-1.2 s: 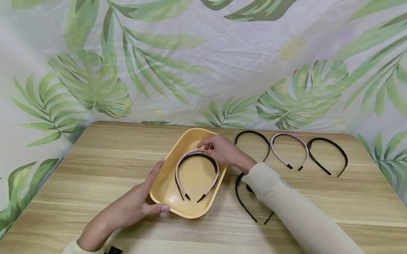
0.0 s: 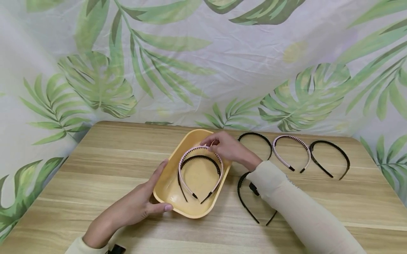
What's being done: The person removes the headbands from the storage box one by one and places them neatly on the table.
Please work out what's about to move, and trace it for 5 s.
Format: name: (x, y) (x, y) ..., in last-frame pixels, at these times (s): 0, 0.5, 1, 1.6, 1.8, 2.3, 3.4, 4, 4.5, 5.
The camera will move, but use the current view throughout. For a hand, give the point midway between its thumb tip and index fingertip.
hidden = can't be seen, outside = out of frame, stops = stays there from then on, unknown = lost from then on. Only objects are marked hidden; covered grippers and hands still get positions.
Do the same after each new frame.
pink toothed headband: (201, 170) (200, 166) (201, 165) (212, 163) (219, 164) (241, 171) (280, 186) (296, 191) (304, 195) (307, 198)
right hand: (198, 147) (198, 144) (199, 140) (210, 137) (218, 138) (237, 145) (272, 159) (286, 164) (292, 169) (294, 172)

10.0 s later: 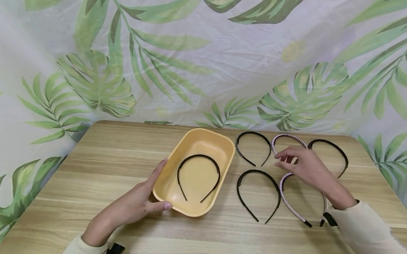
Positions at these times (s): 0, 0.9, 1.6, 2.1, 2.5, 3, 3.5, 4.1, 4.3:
right hand: (266, 160) (246, 156) (226, 153) (215, 153) (207, 153) (201, 152) (196, 151) stops

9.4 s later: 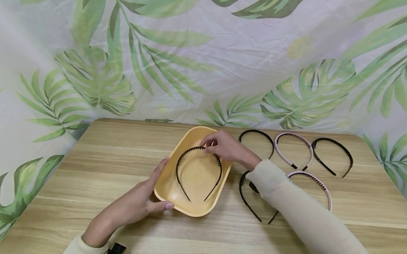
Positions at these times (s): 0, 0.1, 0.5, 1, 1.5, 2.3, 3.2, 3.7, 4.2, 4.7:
black toothed headband: (198, 172) (198, 171) (200, 168) (206, 165) (219, 167) (249, 172) (297, 182) (319, 188) (335, 195) (350, 198)
right hand: (195, 148) (195, 148) (197, 145) (204, 141) (216, 141) (242, 146) (284, 154) (303, 160) (317, 164) (329, 169)

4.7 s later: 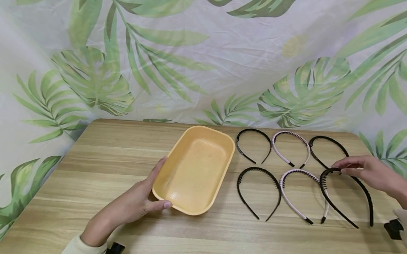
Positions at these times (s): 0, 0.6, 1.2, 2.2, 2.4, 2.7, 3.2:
black toothed headband: (347, 195) (355, 199) (355, 200) (353, 200) (353, 200) (353, 199) hidden
right hand: (326, 167) (336, 171) (338, 173) stops

